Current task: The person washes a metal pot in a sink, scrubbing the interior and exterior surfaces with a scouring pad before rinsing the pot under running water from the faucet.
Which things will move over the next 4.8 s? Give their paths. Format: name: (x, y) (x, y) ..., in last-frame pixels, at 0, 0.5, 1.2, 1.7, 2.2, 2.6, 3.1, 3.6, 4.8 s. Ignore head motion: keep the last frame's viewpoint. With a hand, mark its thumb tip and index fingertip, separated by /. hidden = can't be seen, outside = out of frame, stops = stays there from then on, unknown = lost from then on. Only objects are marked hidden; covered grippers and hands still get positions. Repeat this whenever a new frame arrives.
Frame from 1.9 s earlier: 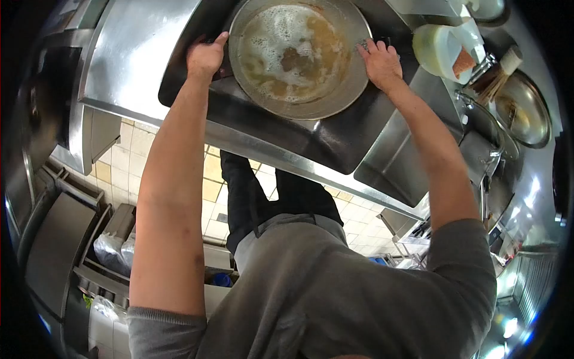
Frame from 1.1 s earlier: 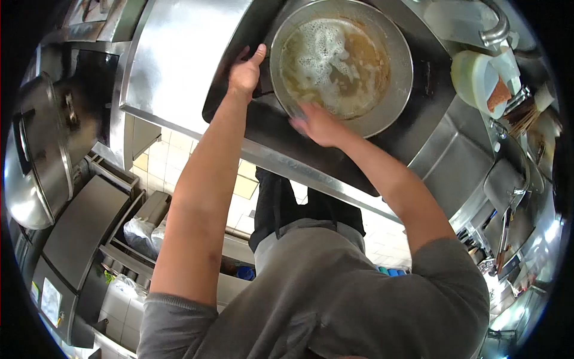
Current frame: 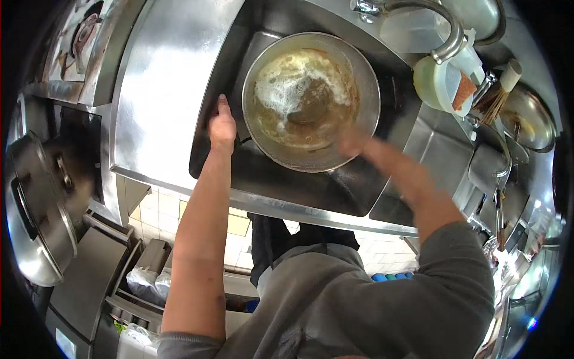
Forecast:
large steel pot with black handles: (310, 102) (310, 103) (319, 109) (376, 168) (350, 148) (343, 147) (331, 126) (329, 118) (309, 157)
gray scouring pad: hidden hidden (417, 174) (478, 167) (490, 100) (358, 155) (353, 67) (379, 93) hidden
left hand: (222, 92)/(221, 105) (221, 92)/(220, 105) (337, 170)/(332, 147) (392, 138)/(369, 133) (315, 134)/(286, 138) (344, 101)/(313, 106) (297, 92)/(268, 112) (294, 87)/(268, 111) (264, 92)/(280, 97)
right hand: (333, 128)/(328, 113) (344, 122)/(346, 116) (431, 168)/(426, 157) (482, 175)/(482, 159) (486, 99)/(498, 96) (351, 168)/(363, 158) (345, 65)/(350, 58) (372, 96)/(375, 89) (299, 120)/(307, 120)

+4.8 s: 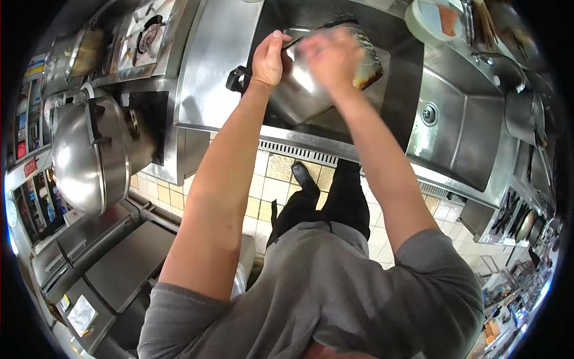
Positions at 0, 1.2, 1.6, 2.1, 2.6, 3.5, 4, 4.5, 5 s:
large steel pot with black handles: (321, 76) (340, 65) (339, 64) (335, 62) (338, 63) (339, 60) (341, 59) (338, 61) (334, 58)
gray scouring pad: hidden (371, 74) (374, 72) (364, 35) (366, 36) (370, 37) hidden hidden hidden
left hand: (276, 31)/(291, 40) (304, 36)/(289, 46) (306, 41)/(289, 51) (305, 39)/(291, 47) (300, 42)/(289, 52) (301, 39)/(293, 49) (300, 40)/(292, 48) (297, 38)/(293, 47) (290, 37)/(290, 40)
right hand: (304, 47)/(310, 47) (361, 73)/(357, 73) (363, 74)/(359, 74) (362, 31)/(360, 33) (376, 39)/(369, 45) (368, 34)/(367, 38) (352, 38)/(348, 42) (358, 29)/(359, 26) (359, 21)/(359, 24)

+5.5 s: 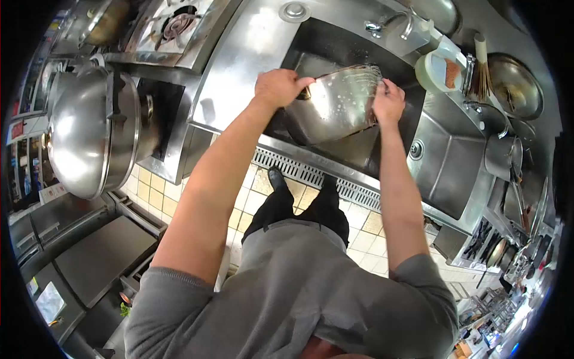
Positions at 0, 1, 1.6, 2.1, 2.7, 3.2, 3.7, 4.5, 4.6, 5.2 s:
large steel pot with black handles: (332, 105) (337, 104) (341, 99) (399, 108) (385, 102) (373, 110) (386, 98) (384, 95) (381, 98) (384, 93)
gray scouring pad: (380, 87) hidden (387, 88) (385, 99) (383, 117) (380, 86) (392, 104) (385, 56) (387, 53) (379, 125)
left hand: (306, 81)/(293, 81) (285, 67)/(278, 74) (279, 70)/(274, 82) (388, 106)/(376, 84) (376, 87)/(359, 94) (374, 97)/(353, 98) (372, 97)/(357, 86) stops
right hand: (376, 80)/(378, 74) (374, 100)/(378, 93) (388, 84)/(389, 84) (446, 68)/(441, 61) (384, 119)/(390, 109) (387, 88)/(385, 86) (391, 102)/(390, 98) (385, 56)/(382, 57) (387, 55)/(383, 55) (376, 129)/(375, 127)

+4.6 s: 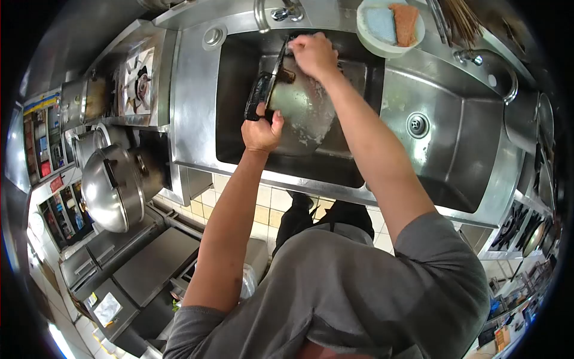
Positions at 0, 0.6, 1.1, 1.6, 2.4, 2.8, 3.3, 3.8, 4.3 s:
large steel pot with black handles: (302, 99) (306, 91) (304, 102) (304, 102) (303, 103) (303, 105) (302, 105) (302, 106) (307, 116)
gray scouring pad: (295, 41) (303, 134) (313, 140) (317, 139) (320, 140) (316, 144) (339, 117) (300, 110) (374, 15)
left hand: (278, 109)/(266, 102) (281, 108)/(269, 100) (282, 109)/(270, 102) (282, 107)/(268, 98) (281, 111)/(270, 105) (283, 107)/(272, 101) (284, 109)/(268, 99) (284, 118)/(276, 111) (291, 92)/(288, 87)
right hand: (293, 45)/(292, 46) (299, 140)/(297, 138) (308, 140)/(314, 132) (313, 133)/(315, 129) (324, 132)/(323, 132) (320, 133)/(323, 136) (341, 109)/(341, 118) (305, 99)/(311, 99) (374, 13)/outside

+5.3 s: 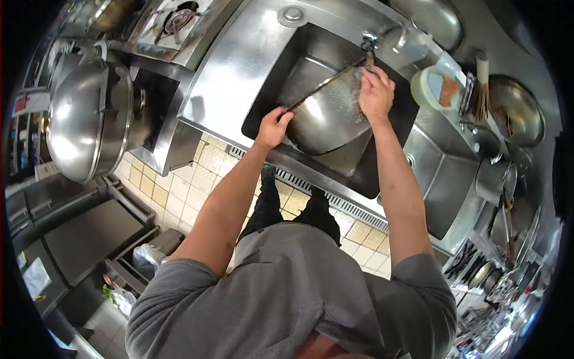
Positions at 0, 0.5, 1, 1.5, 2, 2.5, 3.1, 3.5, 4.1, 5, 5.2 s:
large steel pot with black handles: (328, 112) (332, 112) (341, 112) (335, 110) (344, 110) (344, 108) (344, 108) (344, 108) (347, 113) (371, 139) (346, 121)
gray scouring pad: (366, 83) (354, 88) (342, 94) (328, 101) (347, 115) (372, 121) (435, 213) (457, 122) (389, 111) (415, 137) (391, 127)
round metal drain stopper: (291, 15) (291, 15) (291, 15) (291, 15) (291, 15) (302, 32) (402, 168) (397, 181) stops
left hand: (293, 108)/(292, 108) (286, 107)/(283, 111) (284, 108)/(282, 110) (285, 106)/(283, 109) (299, 97)/(298, 95) (303, 36)/(308, 20) (413, 178)/(416, 167) (354, 137)/(352, 124) (321, 101)/(310, 110) (400, 115)/(395, 110) (399, 98)/(393, 94)
right hand: (364, 76)/(362, 68) (329, 88)/(328, 86) (293, 116)/(292, 113) (325, 108)/(328, 105) (341, 120)/(342, 115) (365, 122)/(369, 115) (450, 210)/(444, 203) (457, 122)/(460, 117) (387, 113)/(390, 97) (414, 135)/(419, 129) (393, 126)/(397, 120)

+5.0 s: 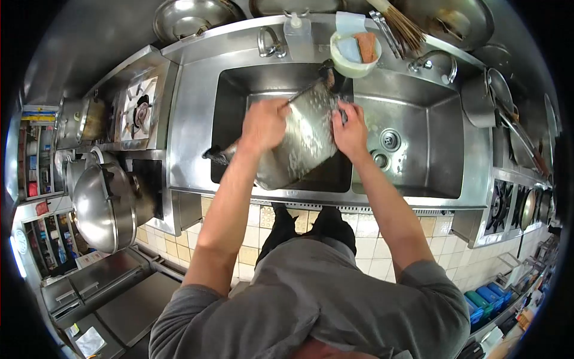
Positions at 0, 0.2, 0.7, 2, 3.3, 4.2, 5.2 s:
large steel pot with black handles: (296, 139) (276, 135) (267, 129) (260, 139) (264, 134) (264, 130) (271, 127)
gray scouring pad: (339, 112) (324, 116) (270, 121) hidden (281, 88) hidden (276, 131)
left hand: (288, 105)/(288, 104) (298, 89)/(295, 89) (238, 110)/(233, 120) (205, 130)/(207, 137) (204, 129)/(207, 133) (203, 129)/(209, 132) (200, 131)/(207, 135)
right hand: (335, 111)/(340, 101) (323, 114)/(328, 106) (270, 123)/(267, 118) (241, 119)/(244, 118) (279, 89)/(282, 89) (284, 99)/(285, 98) (277, 137)/(276, 131)

